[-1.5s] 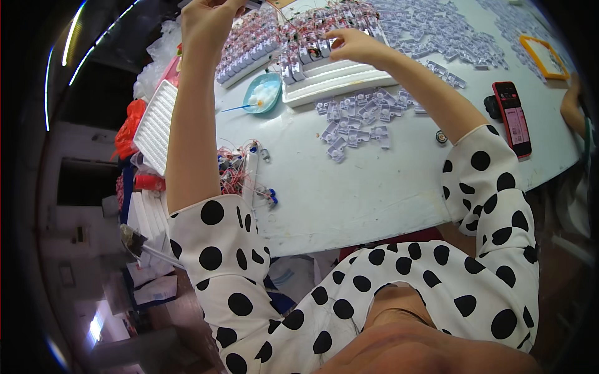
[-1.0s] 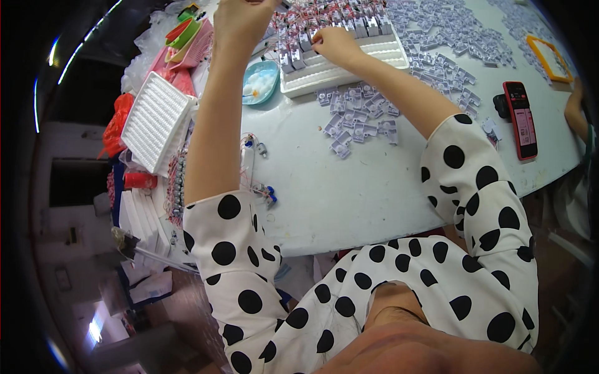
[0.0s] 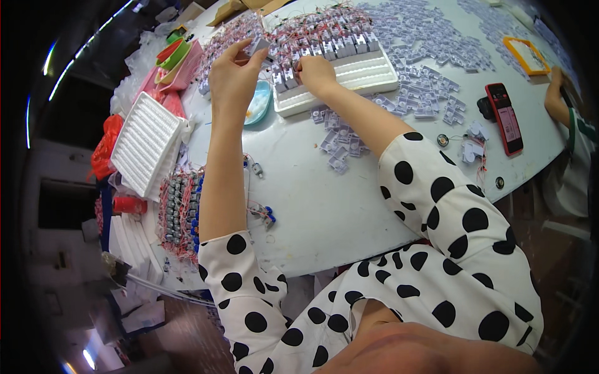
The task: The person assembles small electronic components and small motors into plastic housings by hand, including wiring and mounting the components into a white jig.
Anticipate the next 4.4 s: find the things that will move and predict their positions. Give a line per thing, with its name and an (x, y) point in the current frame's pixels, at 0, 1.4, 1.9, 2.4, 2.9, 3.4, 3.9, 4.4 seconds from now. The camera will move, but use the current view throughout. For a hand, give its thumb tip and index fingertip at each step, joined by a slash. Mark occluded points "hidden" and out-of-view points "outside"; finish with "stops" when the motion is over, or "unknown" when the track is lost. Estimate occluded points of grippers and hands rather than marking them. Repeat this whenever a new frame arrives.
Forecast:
white gearbox housing with wires: (258, 46) (257, 30) (260, 35) (260, 40) (258, 47) (254, 44) (285, 69) (292, 76)
left hand: (264, 51)/(249, 42) (264, 35)/(247, 29) (264, 41)/(250, 36) (262, 46)/(250, 41) (264, 51)/(249, 45) (262, 48)/(247, 43) (297, 71)/(281, 64) (302, 77)/(289, 73)
right hand: (298, 73)/(299, 71) (314, 71)/(316, 69) (298, 74)/(304, 77) (303, 76)/(309, 72) (297, 78)/(307, 73) (306, 80)/(311, 74) (299, 63)/(284, 62) (289, 55)/(281, 56)

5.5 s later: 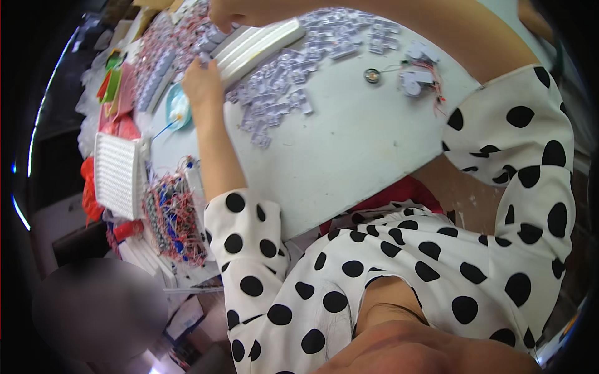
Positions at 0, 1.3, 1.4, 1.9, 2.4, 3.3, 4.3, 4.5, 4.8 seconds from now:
white gearbox housing with wires: (416, 82) (375, 101) (362, 105) (206, 60) (129, 30) (172, 34) (178, 41) (178, 39) (175, 46)
left hand: (214, 61)/(198, 58) (357, 116)/(358, 79) (354, 116)/(361, 87) (211, 71)/(192, 38) (111, 31)/(102, 23) (157, 49)/(142, 40) (161, 57)/(148, 49) (165, 55)/(150, 48) (161, 61)/(147, 56)
right hand: (259, 19)/(252, 22) (390, 107)/(370, 85) (379, 107)/(355, 82) (326, 107)/(281, 75) (225, 67)/(218, 61) (227, 48)/(220, 44) (235, 41)/(234, 38) (230, 47)/(228, 44) (228, 47)/(228, 43)

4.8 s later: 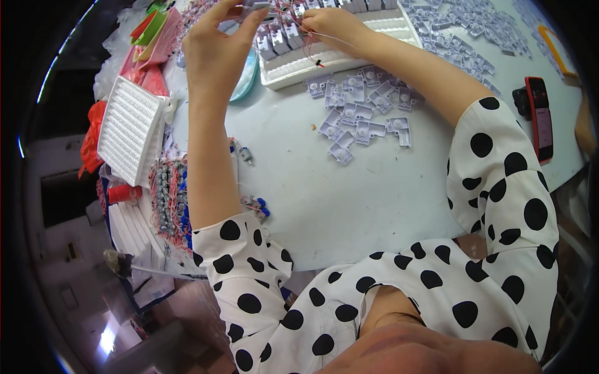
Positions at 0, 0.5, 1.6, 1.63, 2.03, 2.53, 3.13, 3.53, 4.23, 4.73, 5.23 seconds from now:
white gearbox housing with wires: (257, 8) outside (303, 25) (304, 25) (311, 20) (300, 33) (317, 36) stops
white gearbox housing with wires: (481, 110) (481, 110) (481, 110) (481, 110) (481, 110) (481, 110) (481, 110) (479, 112) (449, 126) outside hidden
left hand: (257, 15)/(238, 2) outside (317, 29)/(296, 19) (316, 28)/(296, 19) (313, 30)/(300, 34) (298, 25)/(281, 28) (482, 138)/(488, 120) (484, 135)/(498, 119) (486, 179)/(498, 146) unknown
right hand: (308, 34)/(308, 29) (325, 29)/(310, 21) (299, 18)/(298, 15) (299, 19)/(298, 15) outside outside (534, 170)/(536, 151) (499, 131)/(499, 114) (499, 181)/(464, 129) (382, 69)/(362, 35) (330, 19)/(332, 8)

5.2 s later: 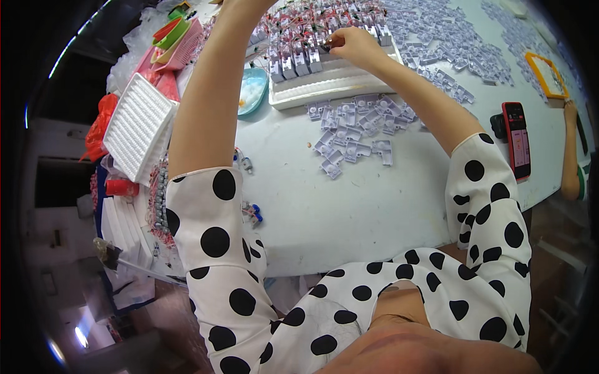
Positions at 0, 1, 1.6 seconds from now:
left hand: outside outside (322, 10)/(310, 2)
right hand: (326, 52)/(328, 43) (323, 55)/(325, 50) (323, 63)/(321, 57)

